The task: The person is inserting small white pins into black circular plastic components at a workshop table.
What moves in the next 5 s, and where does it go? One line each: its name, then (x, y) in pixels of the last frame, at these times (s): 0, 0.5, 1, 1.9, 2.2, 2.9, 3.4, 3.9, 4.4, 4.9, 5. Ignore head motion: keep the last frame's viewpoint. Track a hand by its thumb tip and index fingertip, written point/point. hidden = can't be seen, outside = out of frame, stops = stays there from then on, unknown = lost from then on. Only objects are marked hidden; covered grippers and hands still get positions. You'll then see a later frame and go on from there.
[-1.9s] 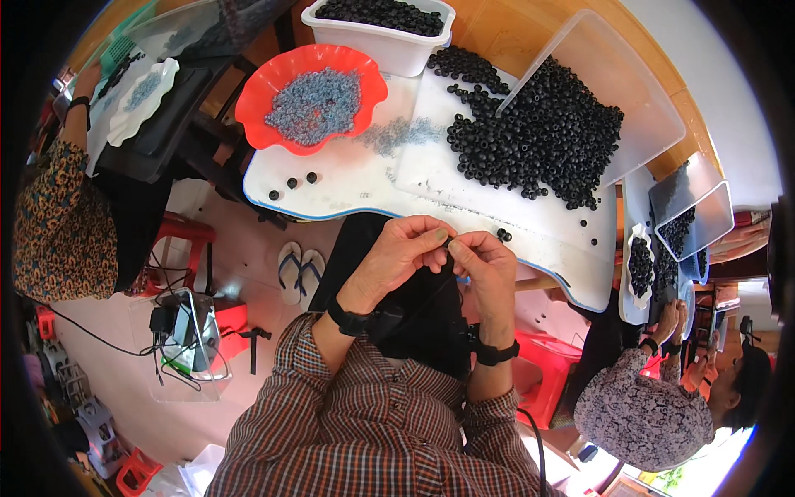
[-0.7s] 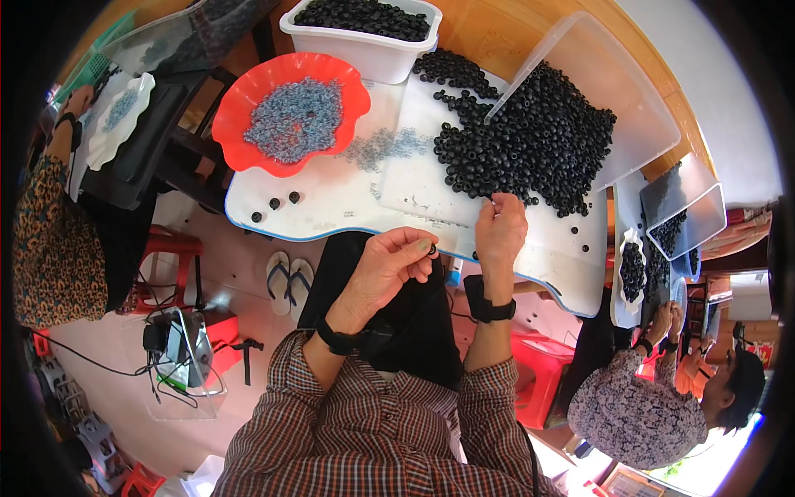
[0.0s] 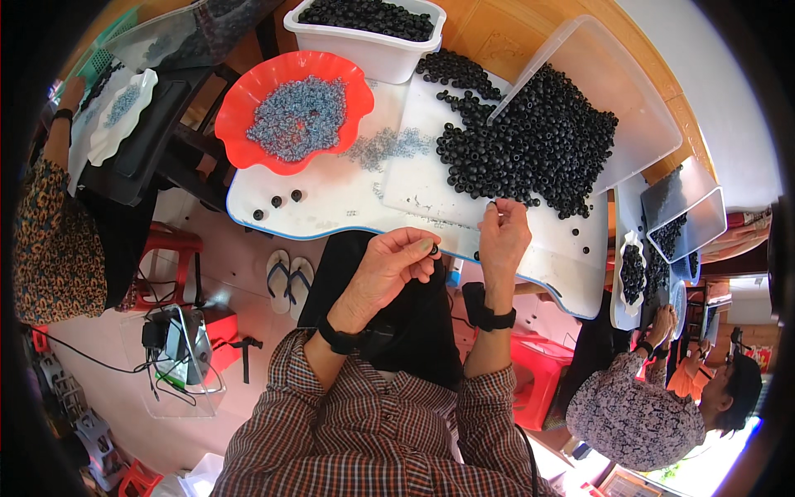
small black plastic cap: (493, 201) hidden hidden (454, 232) (455, 228) (448, 232) (444, 234) (442, 238) stops
right hand: (492, 208)/(497, 207) (485, 210)/(487, 206) (492, 211)/(494, 201) (457, 239)/(461, 223) (458, 236)/(461, 220) (448, 242)/(453, 231) (444, 243)/(450, 233) (442, 244)/(449, 237) stops

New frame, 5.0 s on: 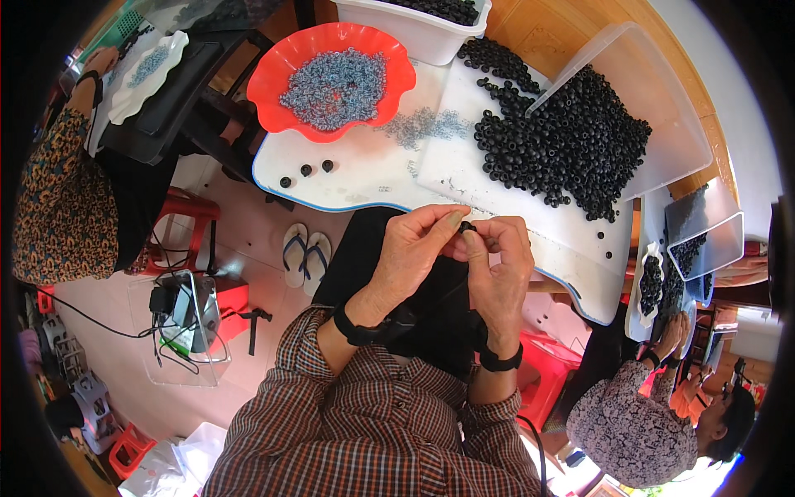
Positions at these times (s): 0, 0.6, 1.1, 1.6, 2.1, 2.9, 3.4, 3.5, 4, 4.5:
black round plastic component: (465, 227) (464, 227) (464, 226) (453, 217) (467, 223) (474, 224) (476, 234) (480, 238) (479, 250) (360, 194)
left hand: (456, 218)/(468, 213) (463, 226)/(467, 226) (453, 214)/(466, 218) (437, 205)/(456, 208) (449, 216)/(469, 216) (458, 219)/(473, 216) (479, 247)/(483, 222) (480, 252)/(487, 224) (481, 261)/(485, 241) (371, 199)/(365, 182)
right hand: (471, 234)/(481, 230) (464, 240)/(473, 236) (468, 240)/(476, 237) (472, 241)/(477, 236) (480, 232)/(485, 212) (450, 233)/(475, 197) (488, 239)/(481, 226) (493, 242)/(486, 231) (493, 248)/(485, 253) (456, 251)/(456, 258)

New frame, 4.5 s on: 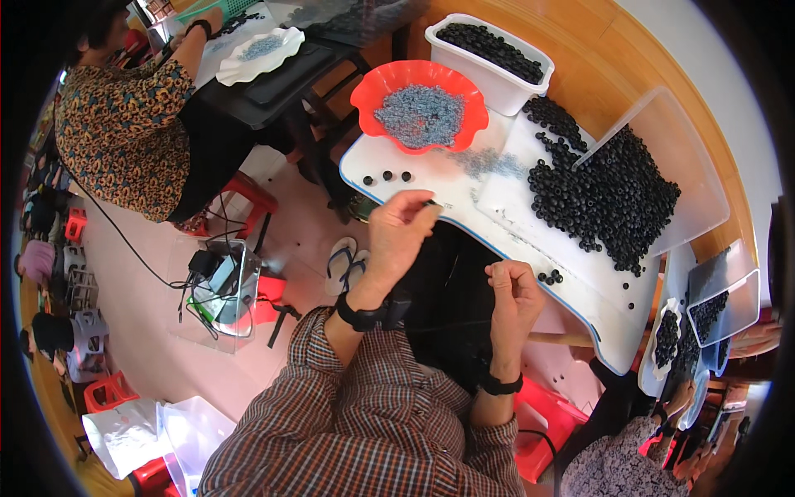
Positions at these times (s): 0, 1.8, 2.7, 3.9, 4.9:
black round plastic component: (430, 203) hidden (371, 158) stops
small white pin: hidden hidden hidden (496, 221) (508, 259)
left hand: (437, 210)/(433, 196) (380, 159)/(375, 151) (457, 204)/(459, 196) (486, 217)/(488, 210) (501, 256)/(506, 251)
right hand: (500, 266)/(499, 273) (482, 277)/(485, 280) (480, 278)/(483, 282) (499, 256)/(495, 256) (516, 261)/(503, 264)

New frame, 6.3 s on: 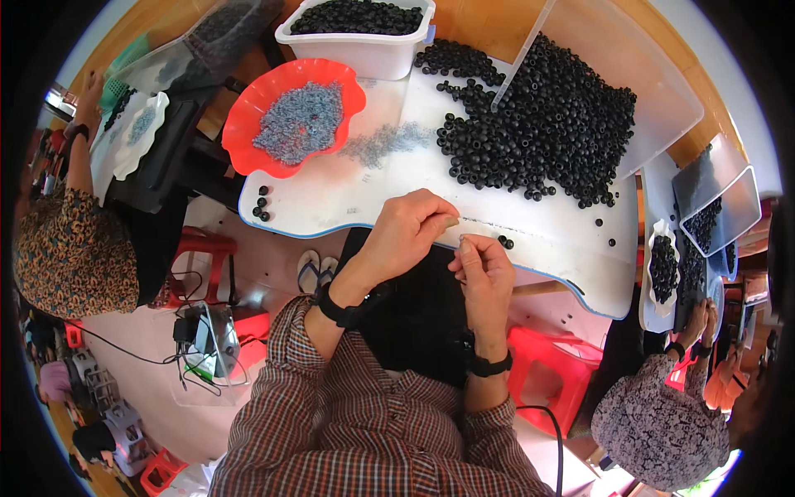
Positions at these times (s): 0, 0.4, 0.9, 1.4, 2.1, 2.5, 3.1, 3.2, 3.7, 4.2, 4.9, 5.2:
small white pin: (460, 220) (470, 241) (499, 252) (500, 258) (477, 255) (453, 242) hidden hidden hidden hidden hidden hidden
black round plastic component: (488, 250) (488, 250) (488, 250) (493, 247) (459, 235) (445, 238) (442, 245) stops
left hand: (448, 224)/(451, 217) (462, 240)/(467, 233) (469, 238)/(468, 235) (482, 255)/(484, 241) (447, 230)/(467, 226) (432, 227)/(450, 235) (431, 236)/(443, 244) (433, 239)/(446, 247) (433, 241)/(445, 248) (429, 231)/(443, 243) stops
right hand: (466, 245)/(460, 244) (471, 245)/(465, 242) (499, 258)/(496, 256) (516, 257)/(512, 256) (490, 255)/(490, 250) (459, 252)/(462, 249) (449, 253)/(453, 254) (445, 257)/(451, 258) (446, 254)/(451, 256) (520, 208)/(520, 204) (514, 199)/(519, 193) (513, 201)/(516, 197)

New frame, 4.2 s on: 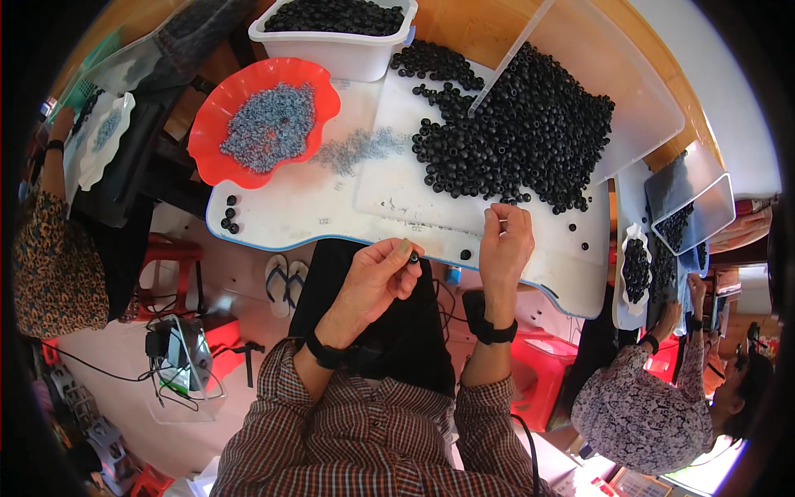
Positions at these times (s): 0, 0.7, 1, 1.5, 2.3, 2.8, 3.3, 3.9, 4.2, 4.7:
black round plastic component: (414, 257) (412, 258) (413, 258) (414, 258) (412, 240) (412, 241) (413, 242) (416, 244) (412, 248) (411, 260)
small black plastic cap: hidden (485, 198) (481, 203) (468, 213) (440, 235) (421, 241) (423, 243) (421, 246) (416, 249) (424, 256)
left hand: (403, 242)/(417, 253) (401, 244)/(416, 254) (402, 244)/(417, 254) (404, 243)/(419, 253) (400, 226)/(418, 236) (399, 227)/(413, 238) (395, 228)/(417, 235) (402, 239)/(418, 235) (400, 242)/(412, 234) (403, 253)/(413, 250)
right hand: (494, 215)/(495, 211) (488, 205)/(493, 199) (487, 207)/(490, 203) (484, 205)/(487, 202) (441, 243)/(444, 231) (421, 249)/(425, 235) (423, 250)/(428, 242) (422, 253)/(429, 245) (419, 253)/(426, 247) (417, 265)/(422, 261)

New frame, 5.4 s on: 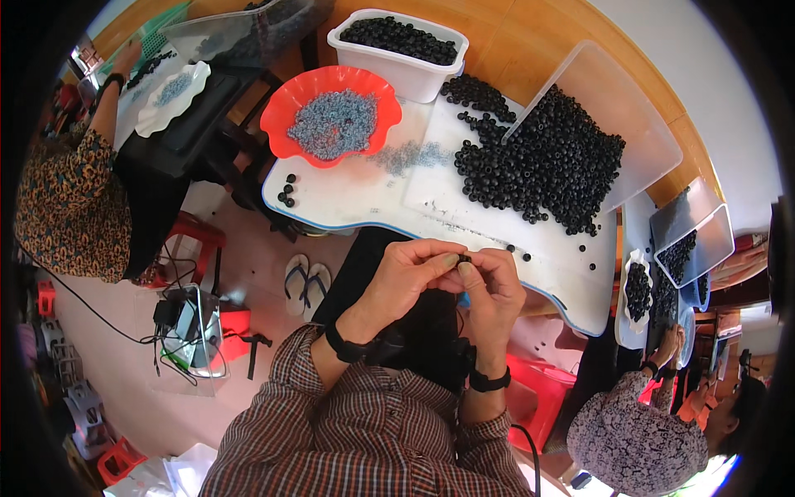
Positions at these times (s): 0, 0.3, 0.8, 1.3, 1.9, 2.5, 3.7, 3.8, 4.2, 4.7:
black round plastic component: (462, 258) (454, 262) (451, 268) (450, 268) (446, 268) (441, 268) (433, 275) (429, 274) (421, 247) hidden
small black plastic cap: (467, 258) (467, 265) (458, 269) (455, 269) hidden hidden hidden hidden hidden hidden
left hand: (448, 257)/(462, 249) (441, 253)/(458, 248) (439, 255)/(456, 258) (438, 257)/(451, 260) (437, 260)/(449, 258) (432, 263)/(443, 254) (422, 265)/(442, 264) (416, 263)/(437, 263) (408, 236)/(427, 241) (416, 25)/(433, 41)
right hand: (466, 266)/(470, 259) (468, 274)/(472, 265) (462, 279)/(466, 270) (459, 278)/(464, 272) (452, 277)/(458, 272) (447, 281)/(453, 272) (454, 294)/(459, 287) (452, 293)/(458, 287) (443, 290)/(448, 284) (451, 286)/(455, 283)

